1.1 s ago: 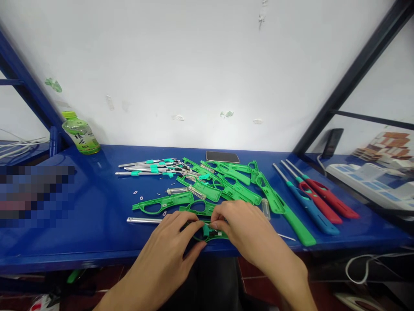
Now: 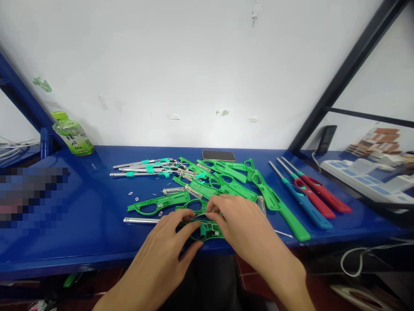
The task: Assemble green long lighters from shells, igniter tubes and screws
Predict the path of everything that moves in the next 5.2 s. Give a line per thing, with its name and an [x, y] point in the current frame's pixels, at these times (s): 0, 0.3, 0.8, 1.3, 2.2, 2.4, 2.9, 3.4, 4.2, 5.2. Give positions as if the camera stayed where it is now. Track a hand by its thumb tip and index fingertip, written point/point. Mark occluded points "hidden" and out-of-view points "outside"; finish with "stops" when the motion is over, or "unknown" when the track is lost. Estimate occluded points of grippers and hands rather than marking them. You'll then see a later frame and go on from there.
small red-handled screwdriver: [281, 232] [281, 236] [280, 234] [284, 231] [274, 221] [273, 219] [273, 219] hidden hidden [277, 226]
left hand: [195, 236]/[203, 225] [194, 236]/[203, 224] [194, 235]/[203, 224] [195, 236]/[204, 224] [199, 239]/[203, 227] [198, 239]/[204, 228] [197, 238]/[204, 226] [198, 238]/[205, 226] [192, 223]/[203, 220] unknown
right hand: [213, 212]/[211, 217] [214, 219]/[209, 228] [216, 221]/[212, 228] [217, 211]/[217, 220] [215, 222]/[211, 233] [216, 222]/[210, 232] [211, 222]/[207, 229] unknown

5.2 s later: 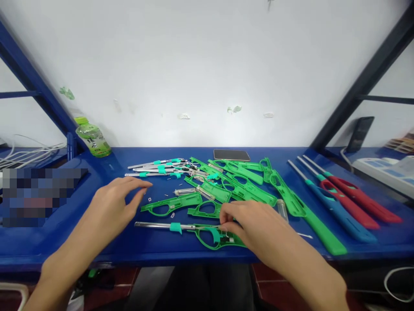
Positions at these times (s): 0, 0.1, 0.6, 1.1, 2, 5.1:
clear lighter gas tank: [282, 210] [282, 210] [282, 210] [282, 210] [282, 210] [245, 172]
small red-handled screwdriver: [303, 235] [303, 234] [314, 232] [319, 232] hidden hidden
right hand: [226, 223]/[227, 231] [226, 222]/[227, 231] [229, 214]/[227, 221] [232, 209]/[229, 216] [278, 162]/[275, 152] [253, 177]/[243, 180]

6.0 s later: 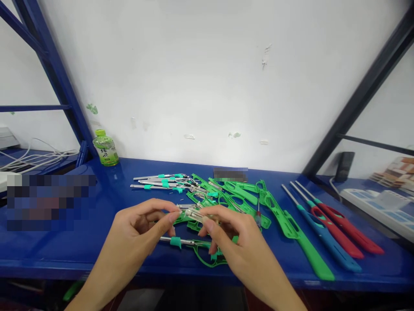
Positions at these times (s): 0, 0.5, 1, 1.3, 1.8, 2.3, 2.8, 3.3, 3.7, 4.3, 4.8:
clear lighter gas tank: [197, 215] [199, 213] [183, 228] [182, 225] [202, 213] [192, 227] [190, 229] [191, 242] [192, 244] [201, 246] [256, 207]
tiny metal clip: [180, 212] [178, 210] [176, 207] [172, 205] [172, 204] [182, 222] [180, 221] [180, 232] [180, 237] [190, 239] hidden
left hand: [182, 213]/[179, 214] [180, 212]/[175, 215] [175, 206]/[174, 208] [170, 205]/[170, 206] [169, 205]/[171, 203] [175, 226]/[166, 235] [170, 222]/[155, 236] [167, 230]/[145, 258] [163, 238]/[154, 275] [171, 241]/[172, 269] [196, 238]/[202, 242]
right hand: [200, 218]/[190, 217] [203, 215]/[194, 213] [198, 221]/[192, 222] [178, 227]/[187, 234] [190, 212]/[203, 215] [190, 227]/[202, 231] [185, 235]/[197, 237] [176, 266]/[200, 251] [179, 271]/[205, 256] [194, 272]/[210, 262] [235, 211]/[250, 220]

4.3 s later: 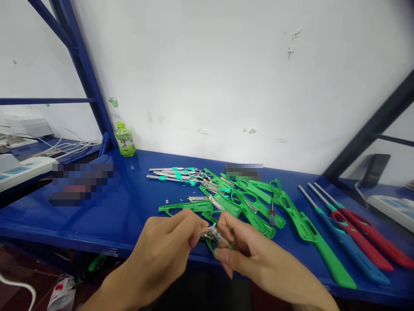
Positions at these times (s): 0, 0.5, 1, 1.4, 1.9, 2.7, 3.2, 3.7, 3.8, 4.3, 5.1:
green lighter half-shell fitted with igniter tube: [208, 240] [208, 240] [230, 248] [227, 246] [227, 245] [226, 243] [224, 240] [222, 239] [222, 239] [226, 239] [227, 238]
clear lighter gas tank: [219, 237] [278, 204] [249, 237] [247, 234] [246, 232] [242, 234] [234, 233] [231, 232] [229, 232] [235, 230] [242, 229]
left hand: [191, 228]/[192, 253] [212, 229]/[217, 234] [207, 234]/[213, 239] [197, 231]/[203, 238] [194, 227]/[203, 240] [196, 231]/[202, 241] [194, 230]/[202, 240] [192, 229]/[199, 238] [193, 229]/[199, 235] [218, 225]/[223, 228] [221, 226]/[228, 228]
right hand: [212, 259]/[228, 252] [254, 207]/[269, 218] [242, 248]/[246, 255] [238, 243]/[247, 254] [235, 241]/[239, 247] [233, 235]/[229, 242] [233, 230]/[227, 239] [230, 228]/[223, 230] [228, 230]/[222, 230] [230, 232]/[226, 230] [234, 228]/[230, 234]

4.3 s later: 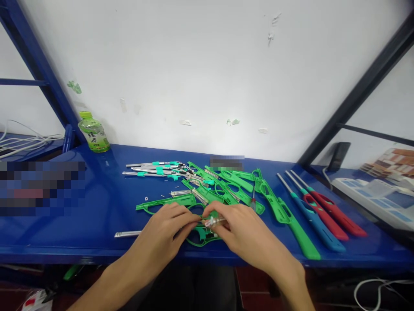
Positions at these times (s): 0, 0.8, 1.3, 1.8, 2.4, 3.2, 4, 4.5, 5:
clear lighter gas tank: [214, 222] [221, 220] [220, 220] [222, 220] [224, 222] [222, 224] stops
left hand: [197, 219]/[203, 221] [200, 220]/[207, 221] [199, 221]/[206, 221] [199, 222]/[207, 223] [200, 223]/[206, 225] [199, 225]/[205, 227] [197, 224]/[206, 225] [199, 226]/[205, 228] [200, 227]/[205, 231]
right hand: [210, 224]/[206, 222] [213, 220]/[209, 226] [212, 221]/[209, 225] [212, 221]/[209, 225] [213, 223]/[212, 229] [212, 225]/[211, 230] [211, 225]/[210, 231] stops

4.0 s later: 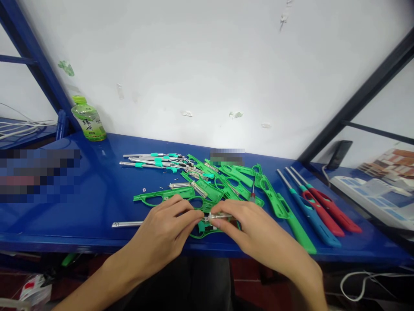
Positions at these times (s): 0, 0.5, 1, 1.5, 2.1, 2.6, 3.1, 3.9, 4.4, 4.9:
left hand: [196, 217]/[204, 218] [198, 219]/[204, 222] [199, 220]/[204, 224] [200, 221]/[205, 225] [200, 221]/[205, 224] [199, 221]/[205, 225] [201, 226]/[210, 208] [203, 233]/[210, 223] stops
right hand: [210, 219]/[208, 224] [209, 220]/[208, 224] [208, 221]/[206, 226] [207, 222]/[205, 226] [210, 222]/[207, 226] [208, 223]/[205, 227] [212, 218]/[211, 215] [219, 221]/[217, 220] [216, 223]/[216, 224] [218, 219]/[218, 229]

